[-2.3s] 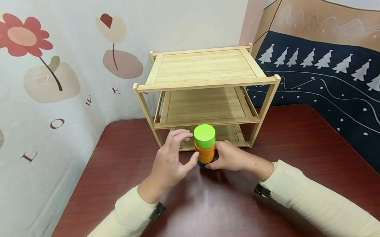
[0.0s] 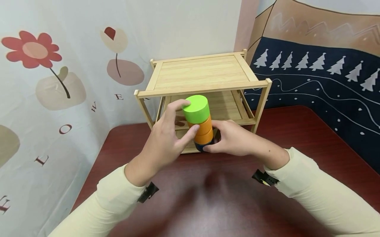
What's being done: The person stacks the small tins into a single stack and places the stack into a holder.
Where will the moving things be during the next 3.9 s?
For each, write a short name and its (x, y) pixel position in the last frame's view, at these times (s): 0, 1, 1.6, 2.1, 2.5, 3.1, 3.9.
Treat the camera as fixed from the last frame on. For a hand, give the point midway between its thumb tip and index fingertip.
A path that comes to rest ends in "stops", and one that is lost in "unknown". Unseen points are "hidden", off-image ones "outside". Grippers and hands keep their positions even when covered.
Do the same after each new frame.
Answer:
stack of green, orange and navy tins: (200, 123) (198, 108) (197, 92) (195, 79) (196, 68) (194, 55) (196, 49)
left hand: (187, 115) (185, 92) (183, 72) (182, 55) (185, 43) (184, 32) (187, 29)
right hand: (197, 141) (196, 128) (194, 115) (192, 105) (192, 94) (191, 81) (191, 73)

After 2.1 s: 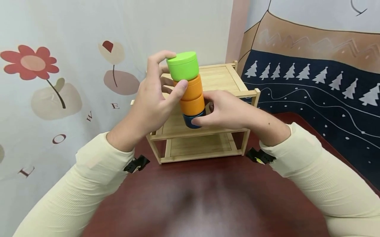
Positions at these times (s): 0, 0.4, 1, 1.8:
stack of green, orange and navy tins: (189, 90) (190, 80) (188, 67) (189, 62)
left hand: (176, 68) (179, 57) (179, 48) (181, 44)
right hand: (187, 114) (187, 104) (186, 92) (185, 84)

